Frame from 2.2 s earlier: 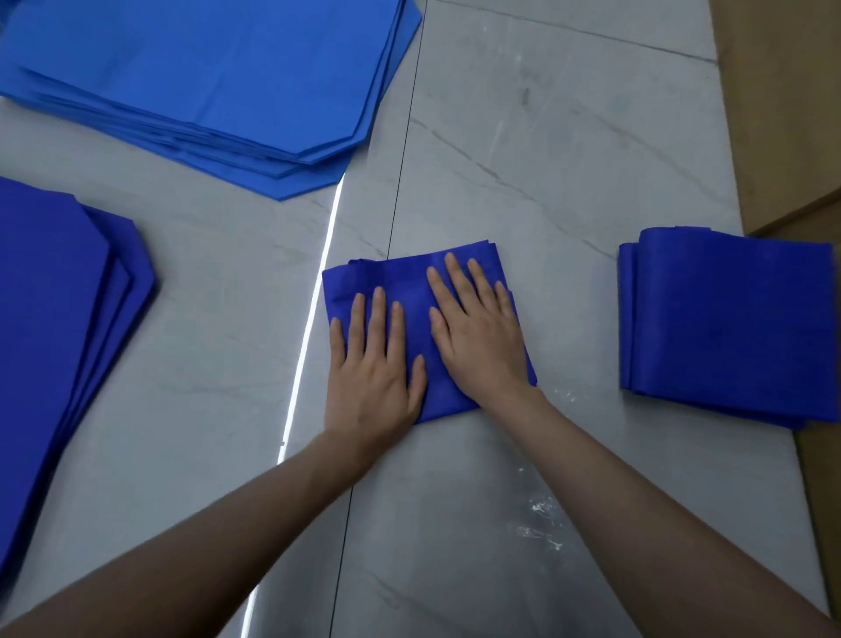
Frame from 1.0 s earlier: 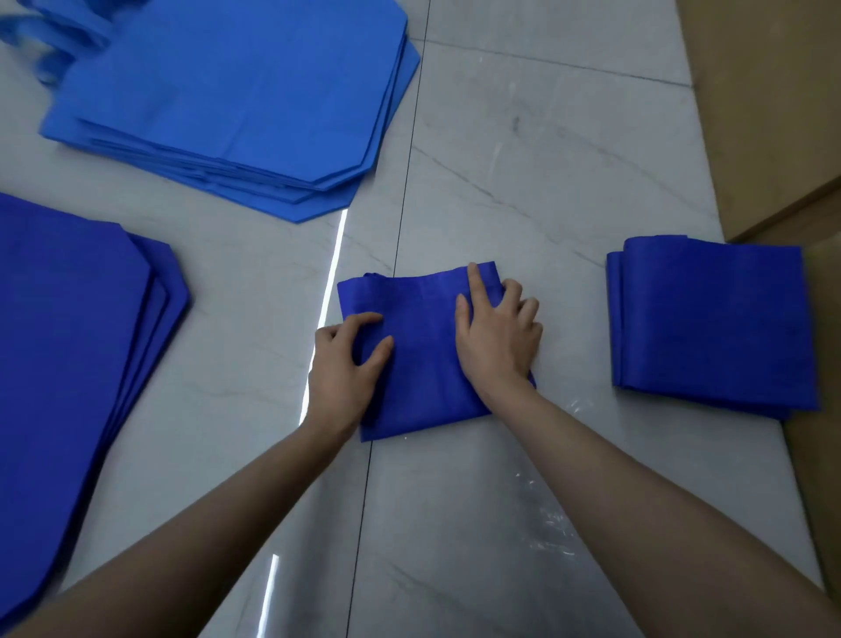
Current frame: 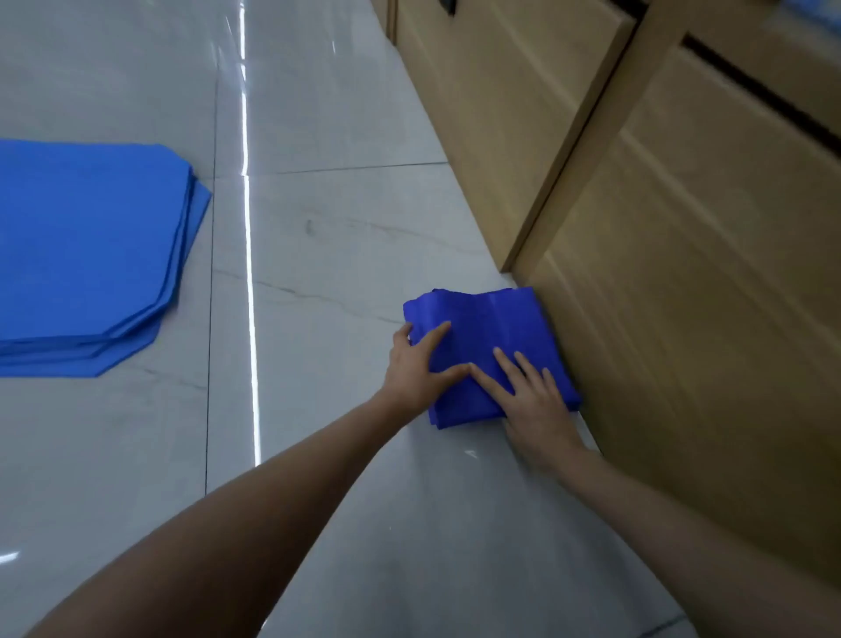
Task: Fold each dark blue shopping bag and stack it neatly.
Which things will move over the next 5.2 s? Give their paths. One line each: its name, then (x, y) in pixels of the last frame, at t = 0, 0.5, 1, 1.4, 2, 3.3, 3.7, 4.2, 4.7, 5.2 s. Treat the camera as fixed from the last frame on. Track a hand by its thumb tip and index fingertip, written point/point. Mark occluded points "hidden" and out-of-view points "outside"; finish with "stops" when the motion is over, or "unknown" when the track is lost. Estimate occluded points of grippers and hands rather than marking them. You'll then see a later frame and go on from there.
dark blue shopping bag: (486, 350) (473, 349) (479, 343) (501, 319) stops
dark blue shopping bag: outside outside outside outside outside outside (13, 508) (71, 468) (74, 462) (89, 455)
left hand: (467, 361)/(443, 320) (464, 358)/(431, 311) (441, 352)/(428, 314) (117, 480)/(112, 438) outside outside outside outside outside (127, 444)/(108, 409)
right hand: (514, 431)/(476, 369) (485, 341)/(486, 311) (489, 339)/(491, 308) (289, 397)/(268, 374) (153, 493)/(130, 464) (318, 439)/(333, 455) (289, 378)/(298, 385) (322, 384)/(319, 393) (325, 374)/(350, 386) (198, 423)/(192, 378)

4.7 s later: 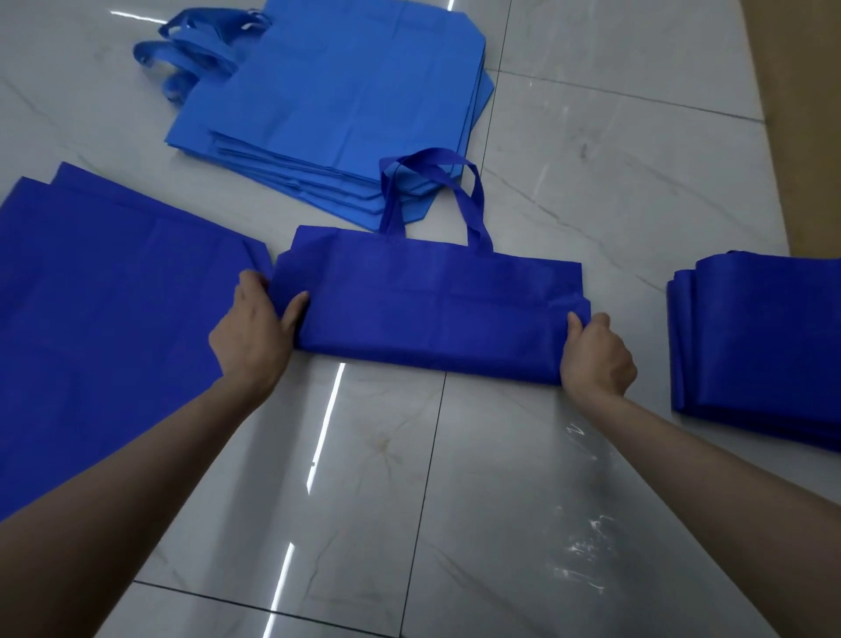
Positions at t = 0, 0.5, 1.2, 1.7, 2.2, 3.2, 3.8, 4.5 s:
dark blue shopping bag: (431, 303) (433, 302) (428, 309) (435, 311) (463, 336) (462, 365) (484, 389) (521, 291)
left hand: (301, 291)/(259, 288) (392, 301)/(380, 265) (341, 312)/(318, 272) (368, 294)/(352, 255) (375, 329)/(366, 295) (315, 335)/(303, 365) (394, 405)/(426, 361) (429, 307)/(395, 345)
right hand: (577, 312)/(589, 334) (458, 309)/(462, 266) (477, 330)/(487, 291) (451, 230)/(495, 199) (480, 230)/(473, 183) (482, 434)/(458, 371) (519, 421)/(492, 372) (535, 314)/(527, 338)

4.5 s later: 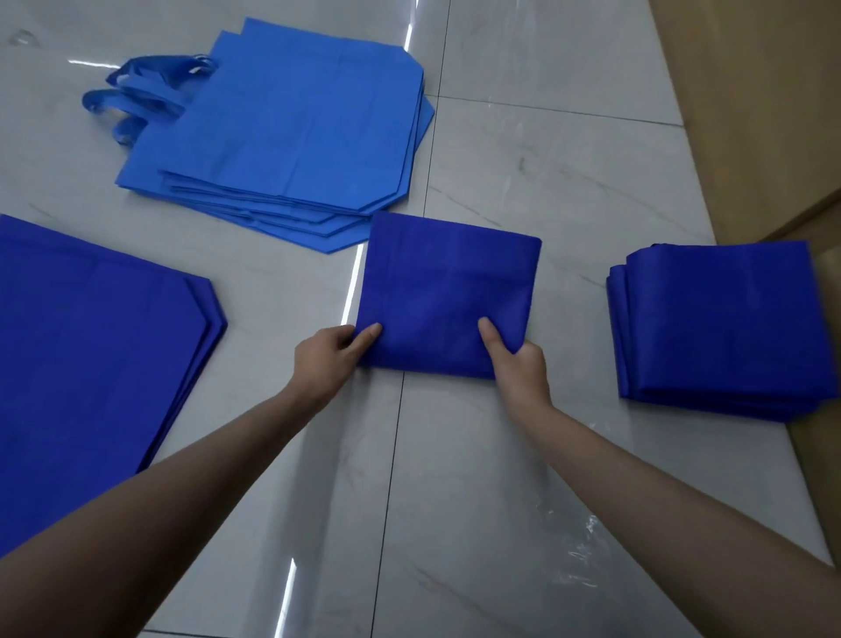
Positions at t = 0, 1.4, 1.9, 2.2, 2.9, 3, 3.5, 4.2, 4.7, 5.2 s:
dark blue shopping bag: (447, 296) (441, 337) (413, 379) (411, 377) (435, 360) (440, 360) (521, 281) (709, 321) (695, 321) (701, 309)
left hand: (380, 321)/(350, 360) (413, 350)/(430, 322) (415, 386)/(389, 349) (425, 418)/(390, 369) (392, 396)/(374, 365) (391, 384)/(382, 359) (478, 305)/(479, 252) (694, 356)/(669, 299) (677, 367)/(654, 309) (466, 361)/(472, 340)
right hand: (479, 318)/(477, 341) (467, 304)/(477, 272) (422, 355)/(410, 321) (421, 353)/(413, 318) (454, 381)/(460, 342) (456, 377)/(467, 340) (559, 311)/(600, 274) (752, 347)/(764, 301) (706, 345)/(717, 312) (551, 300)/(543, 285)

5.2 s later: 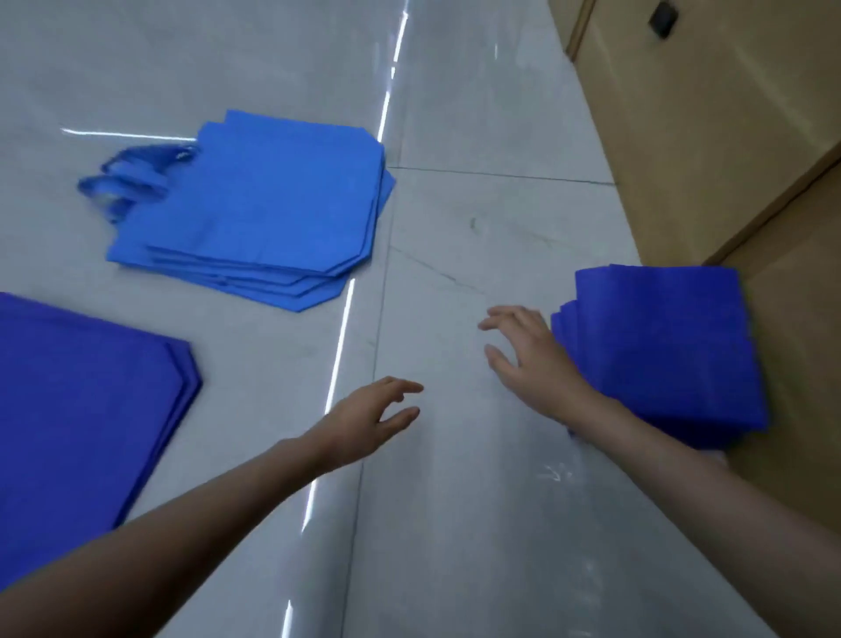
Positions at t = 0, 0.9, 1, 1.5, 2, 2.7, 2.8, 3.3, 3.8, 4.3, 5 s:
dark blue shopping bag: (72, 414) outside outside (83, 499) (287, 451) (309, 420) (311, 421) (308, 402) (305, 401) (299, 407) (296, 411)
left hand: (416, 407)/(423, 387) (132, 491)/(159, 450) (156, 505)/(190, 463) (179, 524)/(230, 486) (200, 479)/(232, 455) (208, 409)/(192, 439) (214, 416)/(195, 441) (308, 396)/(309, 362) (288, 407)/(281, 371) (252, 392)/(247, 382) (262, 389)/(262, 369)
right hand: (487, 349)/(482, 335) (263, 439)/(234, 396) (278, 447)/(219, 413) (365, 427)/(347, 420) (475, 426)/(476, 438) (473, 377)/(489, 398) (474, 376)/(494, 398) (320, 408)/(325, 377) (421, 391)/(426, 356) (332, 338)/(342, 311) (345, 299)/(345, 283)

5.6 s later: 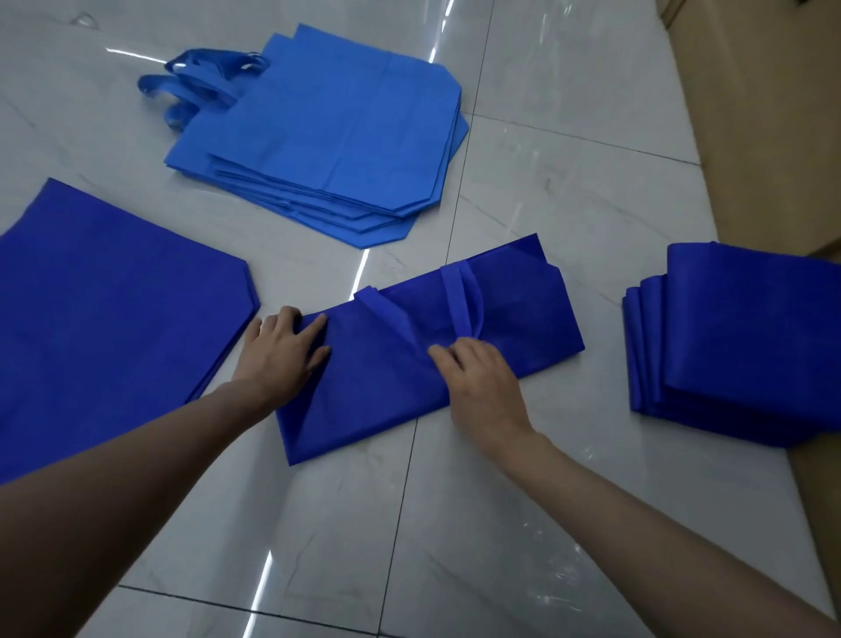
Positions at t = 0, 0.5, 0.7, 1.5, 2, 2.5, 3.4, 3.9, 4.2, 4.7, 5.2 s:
dark blue shopping bag: (427, 345) (424, 364) (422, 372) (416, 377) (420, 346) (371, 356) (389, 373) (385, 374) (385, 375) (379, 376) (398, 350)
left hand: (327, 342)/(321, 310) (411, 331)/(402, 291) (421, 359)/(400, 314) (418, 367)/(390, 314) (402, 346)/(390, 299) (300, 326)/(295, 302) (374, 331)/(366, 304) (370, 344)/(368, 305) (365, 342)/(340, 311) (351, 352)/(317, 318) (369, 266)/(363, 267)
right hand: (466, 389)/(443, 354) (450, 436)/(443, 395) (437, 372)/(431, 340) (553, 318)/(579, 322) (533, 271)/(544, 269) (359, 432)/(358, 417) (413, 369)/(415, 328) (386, 374)/(407, 344) (435, 381)/(471, 376) (425, 379)/(462, 366) (449, 327)/(450, 319)

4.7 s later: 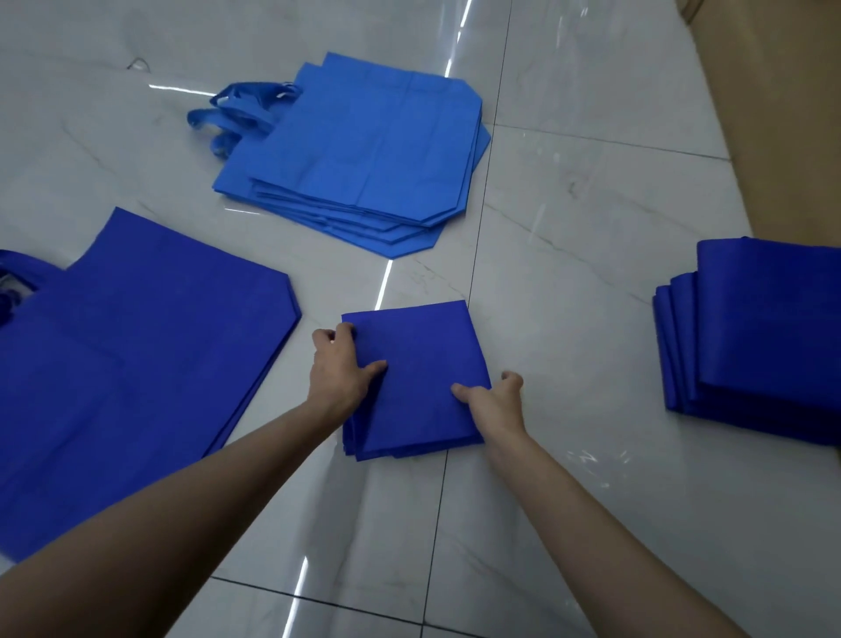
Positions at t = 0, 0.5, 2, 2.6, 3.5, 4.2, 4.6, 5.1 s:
dark blue shopping bag: (414, 379) (435, 350) (499, 348) (509, 356) outside (797, 328) (837, 329) (837, 329)
left hand: (387, 356)/(354, 325) (402, 274)/(396, 276) (475, 352)/(466, 328) (466, 334)/(462, 313) (766, 349)/(718, 297) (722, 348)/(697, 303) (454, 339)/(454, 320) (257, 384)/(222, 355)
right hand: (458, 380)/(493, 368) (480, 330)/(480, 322) (496, 342)/(506, 312) (550, 361)/(554, 374) (840, 324)/outside (785, 325)/(794, 298) (566, 282)/(548, 268) (386, 359)/(380, 352)

